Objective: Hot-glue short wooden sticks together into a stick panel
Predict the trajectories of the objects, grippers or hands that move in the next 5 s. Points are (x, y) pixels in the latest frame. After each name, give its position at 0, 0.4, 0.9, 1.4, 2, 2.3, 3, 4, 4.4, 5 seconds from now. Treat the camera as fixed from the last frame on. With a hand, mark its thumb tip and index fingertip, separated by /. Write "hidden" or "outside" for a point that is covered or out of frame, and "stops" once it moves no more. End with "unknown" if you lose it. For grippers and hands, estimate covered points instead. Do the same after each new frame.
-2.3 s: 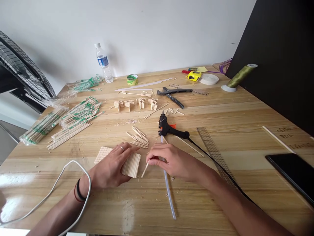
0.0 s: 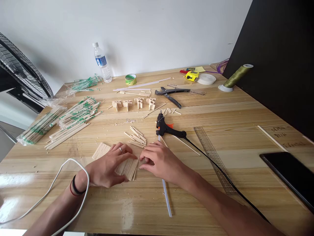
wooden stick panel: (126, 168) (125, 167) (125, 167) (125, 168) (127, 166) (126, 163) stops
short wooden stick: (136, 170) (136, 169) (135, 170) (135, 171) (138, 168) (137, 162) (137, 160) stops
left hand: (126, 177)/(140, 161) (128, 177)/(136, 161) (128, 178)/(138, 161) (128, 178)/(140, 161) (132, 177)/(136, 160) (133, 173)/(137, 153) (133, 171)/(137, 151) stops
right hand: (139, 167)/(142, 162) (138, 168)/(141, 163) (138, 167)/(141, 162) (136, 168)/(140, 163) (139, 162)/(140, 160) (138, 175)/(136, 153) (139, 172)/(135, 152) (138, 171)/(133, 151) (138, 171)/(132, 150) (137, 172)/(131, 148)

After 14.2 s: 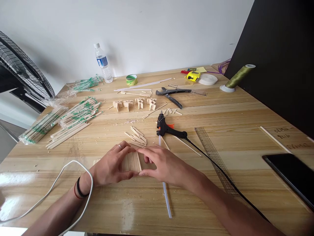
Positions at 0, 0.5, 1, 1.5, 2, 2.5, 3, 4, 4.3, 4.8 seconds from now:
right hand: (141, 174)/(131, 149) (141, 174)/(131, 150) (140, 175)/(132, 149) (141, 174)/(131, 149) (141, 173)/(132, 149) (141, 173)/(132, 150) (139, 173)/(132, 148) (136, 180)/(132, 149) (136, 182)/(131, 150) (140, 174)/(133, 149)

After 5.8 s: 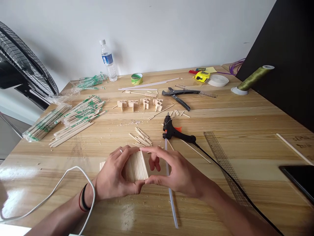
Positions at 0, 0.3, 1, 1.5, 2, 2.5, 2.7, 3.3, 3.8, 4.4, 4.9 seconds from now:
right hand: (144, 185)/(138, 150) (144, 185)/(137, 149) (145, 184)/(138, 148) (144, 182)/(137, 149) (144, 183)/(137, 148) (145, 179)/(137, 148) stops

